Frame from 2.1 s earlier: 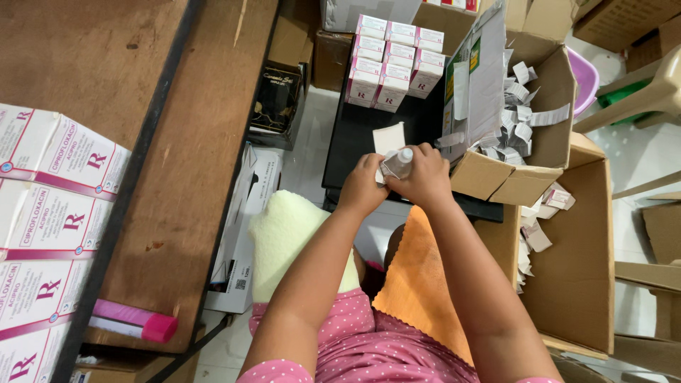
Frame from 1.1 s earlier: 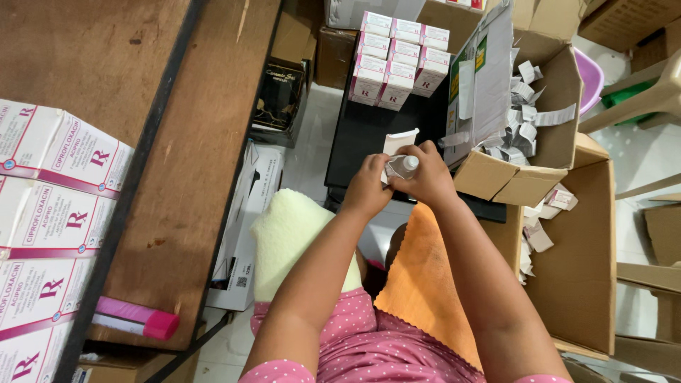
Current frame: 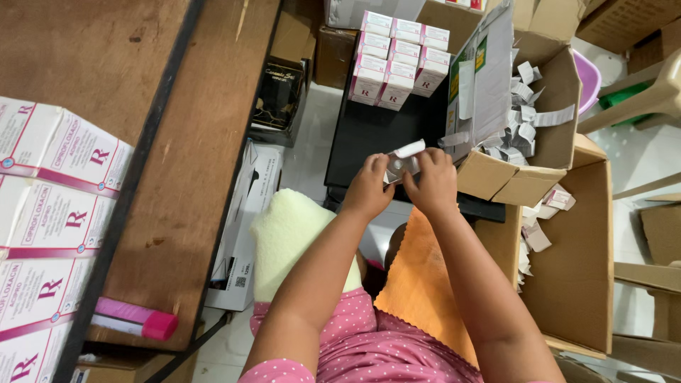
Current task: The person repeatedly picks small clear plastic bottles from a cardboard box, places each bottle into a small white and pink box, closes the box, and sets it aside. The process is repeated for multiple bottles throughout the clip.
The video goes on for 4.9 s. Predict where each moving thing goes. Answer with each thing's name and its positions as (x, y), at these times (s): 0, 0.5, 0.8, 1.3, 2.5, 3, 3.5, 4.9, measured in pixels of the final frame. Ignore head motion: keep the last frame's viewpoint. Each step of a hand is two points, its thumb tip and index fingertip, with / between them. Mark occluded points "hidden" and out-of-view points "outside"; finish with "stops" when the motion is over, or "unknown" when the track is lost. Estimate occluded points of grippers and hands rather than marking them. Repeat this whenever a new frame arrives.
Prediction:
white and pink medicine box: (402, 165) (400, 165) (401, 165) (401, 164) (390, 156) (393, 156) (415, 140) (402, 78)
left hand: (393, 184)/(385, 156) (396, 180)/(380, 153) (396, 182)/(386, 160) (391, 179)/(386, 150) (382, 168)/(374, 147) (382, 170)/(379, 157) (382, 180)/(384, 152) (364, 179)/(371, 170)
right hand: (407, 174)/(417, 155) (405, 174)/(405, 154) (407, 171)/(403, 160) (424, 158)/(433, 140) (397, 163)/(397, 150) (400, 173)/(398, 162) (409, 153)/(410, 136) (511, 224)/(514, 221)

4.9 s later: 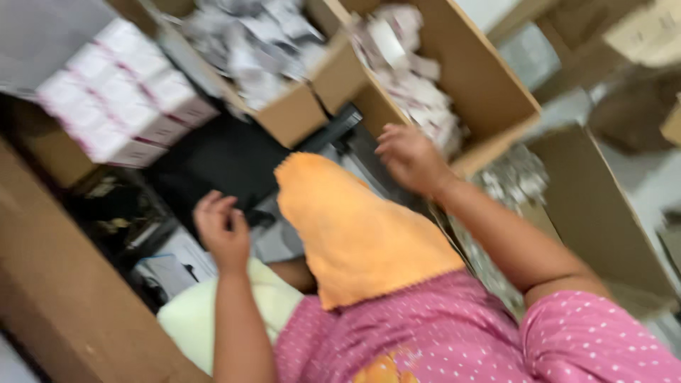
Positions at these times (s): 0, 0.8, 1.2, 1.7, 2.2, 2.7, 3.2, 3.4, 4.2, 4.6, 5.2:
small clear plastic bottle: hidden hidden hidden hidden (548, 207) (500, 141) (467, 132) (461, 134) (463, 146) (245, 204) (222, 202)
white and pink medicine box: hidden hidden hidden hidden hidden hidden hidden hidden (504, 90) (341, 134) (278, 187)
left hand: (235, 211)/(232, 200) (506, 242)/(509, 228) (467, 222)/(465, 211) (467, 222)/(464, 211) (491, 246)/(488, 196) (471, 200)/(448, 174) (463, 194)/(437, 173) (463, 192)/(438, 172) (456, 183)/(420, 165) (246, 185)/(207, 198) (247, 185)/(207, 193)
right hand: (383, 157)/(381, 152) (495, 299)/(492, 292) (504, 310)/(498, 296) (488, 298)/(491, 294) (518, 237)/(521, 225) (453, 169)/(448, 164) (441, 179)/(440, 170) (434, 173)/(441, 161) (540, 99)/(532, 92) (375, 130)/(378, 122) (304, 172)/(303, 165)

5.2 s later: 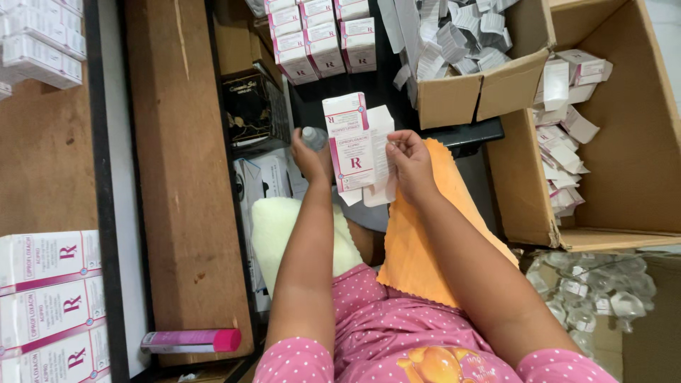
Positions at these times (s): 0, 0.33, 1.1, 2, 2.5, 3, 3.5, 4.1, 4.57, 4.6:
small clear plastic bottle: (314, 139) (330, 127) stops
white and pink medicine box: (360, 149) (367, 154) (343, 160) (336, 150) (341, 149) (344, 150) (350, 149) (377, 142) stops
left hand: (330, 137)/(294, 129) (346, 153)/(325, 136) (334, 153)/(339, 140) (334, 154)/(347, 139) (340, 154)/(342, 138) (346, 156)/(345, 138) (379, 162)/(355, 142) (395, 174)/(360, 149) (385, 167)/(363, 139) (384, 168)/(365, 138)
right hand: (390, 145)/(391, 138) (393, 143)/(395, 134) (380, 194)/(367, 154) (377, 176)/(380, 159) (385, 169)/(394, 140) (380, 171)/(388, 139) (385, 164)/(393, 138) (390, 174)/(401, 129) (392, 164)/(402, 128) (391, 161)/(400, 129)

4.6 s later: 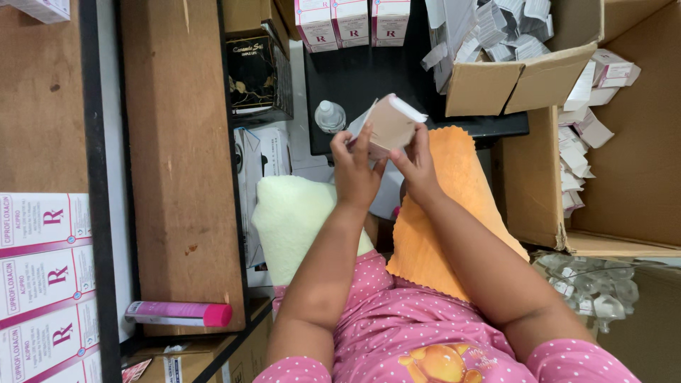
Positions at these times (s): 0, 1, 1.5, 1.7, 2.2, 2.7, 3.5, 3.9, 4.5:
small clear plastic bottle: (330, 116) (330, 116) (330, 116) (356, 97) (336, 114) (486, 163) (463, 153) (461, 152) (456, 129)
white and pink medicine box: (387, 126) (410, 85) stops
folded white paper leaflet: hidden hidden hidden outside (518, 69) (425, 133) (401, 127) (401, 143) hidden
left hand: (384, 157)/(366, 125) (389, 165)/(370, 125) (351, 140)/(325, 132) (360, 125)/(320, 115) (343, 114)/(305, 115) (431, 171)/(395, 139) (440, 166)/(414, 130) (438, 167)/(386, 117) (427, 161)/(417, 122)
right hand: (393, 150)/(403, 117) (442, 92)/(452, 78) (491, 19)/(492, 10) outside (517, 99)/(531, 51) (440, 138)/(416, 123) (421, 160)/(420, 134) (432, 163)/(427, 127) (424, 144)/(425, 123)

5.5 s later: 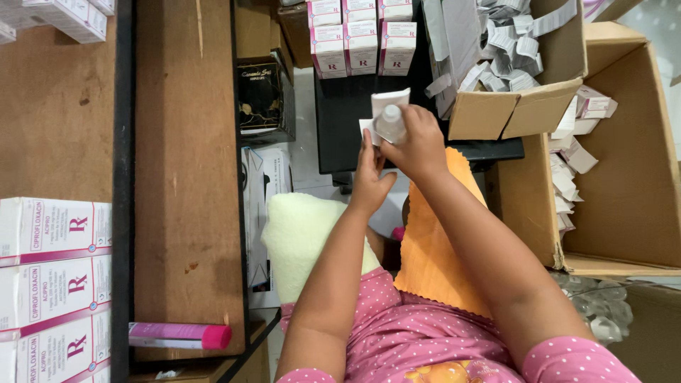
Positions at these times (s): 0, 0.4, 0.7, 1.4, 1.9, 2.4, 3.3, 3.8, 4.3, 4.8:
white and pink medicine box: (384, 126) (386, 129) (390, 133) (395, 132) (394, 131) (388, 124) (394, 127) (397, 136) (399, 139) (352, 100)
left hand: (392, 174)/(365, 131) (392, 177)/(367, 131) (393, 179)/(370, 132) (397, 179)/(372, 131) (396, 179)/(371, 131) (400, 180)/(372, 131) (396, 180)/(385, 138) (392, 174)/(372, 137) (392, 176)/(370, 140) (378, 164)/(336, 138)
right hand: (385, 140)/(400, 106) (387, 141)/(396, 107) (389, 136)/(399, 108) (392, 144)/(407, 112) (388, 144)/(399, 126) (387, 135)/(386, 132) (406, 122)/(404, 91) (405, 140)/(405, 129) (398, 154)/(406, 148) (351, 113)/(352, 102)

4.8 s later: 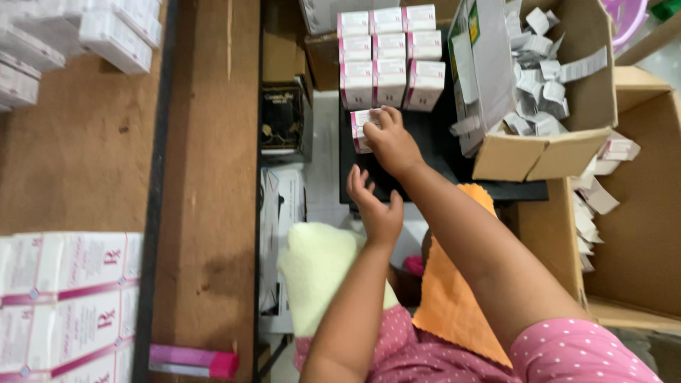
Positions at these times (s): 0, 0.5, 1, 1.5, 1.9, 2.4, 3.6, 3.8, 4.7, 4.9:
white and pink medicine box: (365, 130) (335, 108) (339, 92) stops
small clear plastic bottle: hidden hidden hidden hidden hidden hidden outside (614, 344) (559, 246) (560, 245)
left hand: (394, 192)/(356, 167) (392, 183)/(352, 168) (353, 201)/(314, 188) (459, 203)/(450, 163) (608, 326)/(619, 304) (562, 313)/(566, 300) (581, 308)/(570, 276) (610, 324)/(594, 268) (583, 253)/(563, 238) (582, 251)/(562, 236)
right hand: (368, 144)/(370, 134) (344, 115)/(339, 106) (469, 180)/(464, 161) (588, 295)/(586, 286) outside/(536, 379) outside outside (586, 335)/(634, 352) (559, 203)/(556, 202) (567, 197)/(559, 197)

